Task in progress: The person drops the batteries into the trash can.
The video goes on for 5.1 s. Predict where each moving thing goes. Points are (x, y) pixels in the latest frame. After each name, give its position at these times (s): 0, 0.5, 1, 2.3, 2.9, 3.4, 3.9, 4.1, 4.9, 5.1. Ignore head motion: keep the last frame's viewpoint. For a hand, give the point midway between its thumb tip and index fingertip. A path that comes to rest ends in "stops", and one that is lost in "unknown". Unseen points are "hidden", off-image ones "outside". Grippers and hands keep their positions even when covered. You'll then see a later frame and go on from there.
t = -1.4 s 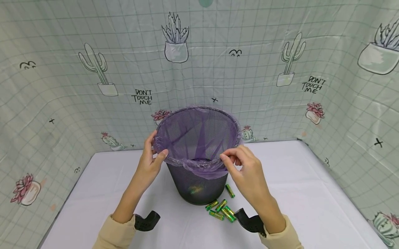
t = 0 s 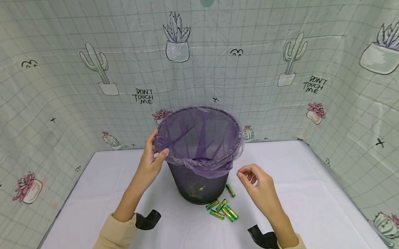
right hand: (239, 173) (240, 183) (240, 188) (237, 195) (235, 195) (235, 195) (236, 195) (237, 196) (238, 192) (239, 188)

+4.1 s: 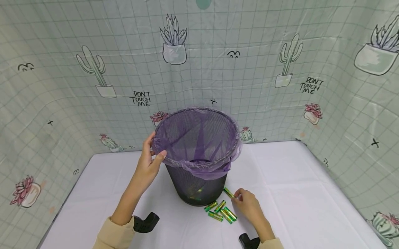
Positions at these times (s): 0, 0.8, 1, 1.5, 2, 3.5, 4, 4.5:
green and gold battery: (229, 194) (230, 189) (231, 185) (239, 173) (250, 154) (222, 151) hidden hidden
right hand: (235, 197) (236, 193) (238, 189) (244, 177) (256, 161) (229, 151) (229, 152) (235, 154)

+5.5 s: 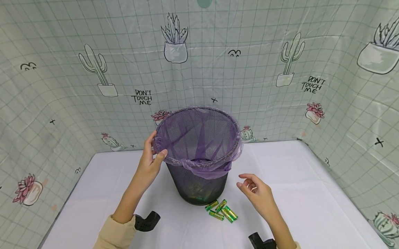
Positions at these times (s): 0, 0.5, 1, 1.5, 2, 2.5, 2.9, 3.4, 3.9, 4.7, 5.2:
green and gold battery: (231, 212) (231, 212) (231, 212) (231, 212) (231, 212) (231, 212) (231, 212) (231, 213) (232, 212) (234, 203) (237, 191)
right hand: (239, 179) (238, 188) (238, 195) (236, 203) (237, 209) (237, 214) (237, 215) (237, 216) (238, 216) (241, 206) (243, 195)

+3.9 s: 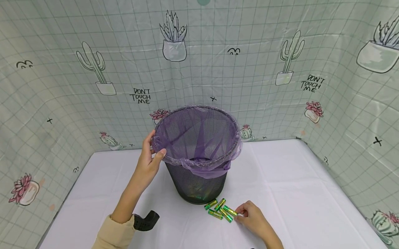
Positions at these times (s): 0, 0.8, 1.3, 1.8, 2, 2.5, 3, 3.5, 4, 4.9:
green and gold battery: (231, 211) (233, 202) (237, 190) (241, 179) (242, 175) (240, 167) (226, 160) (217, 156) (215, 155) hidden
right hand: (237, 215) (240, 205) (242, 194) (248, 184) (249, 181) (245, 171) (235, 166) (226, 162) (223, 158) (232, 167)

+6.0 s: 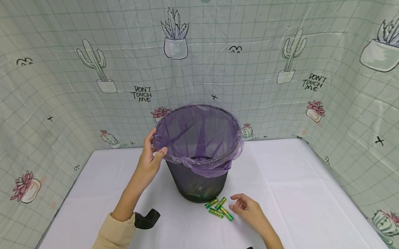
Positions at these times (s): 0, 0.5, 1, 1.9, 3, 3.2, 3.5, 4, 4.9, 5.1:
green and gold battery: (227, 214) (227, 214) (226, 213) (226, 213) (228, 210) (227, 208) (227, 204) (231, 190) (234, 168) (231, 164)
right hand: (231, 201) (230, 209) (231, 213) (231, 216) (233, 214) (233, 213) (232, 209) (236, 195) (240, 175) (237, 171)

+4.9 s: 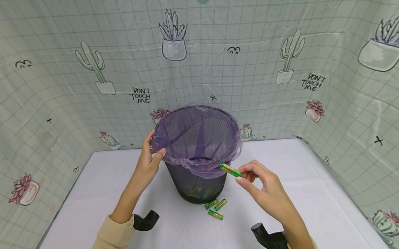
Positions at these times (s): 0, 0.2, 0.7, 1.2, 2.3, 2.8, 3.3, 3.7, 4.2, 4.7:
green and gold battery: (231, 170) (227, 166) (219, 159) (216, 153) hidden hidden hidden hidden hidden hidden
right hand: (238, 176) (235, 172) (227, 167) (225, 159) (226, 157) (236, 169) (238, 183) (233, 193) (228, 205) (224, 212)

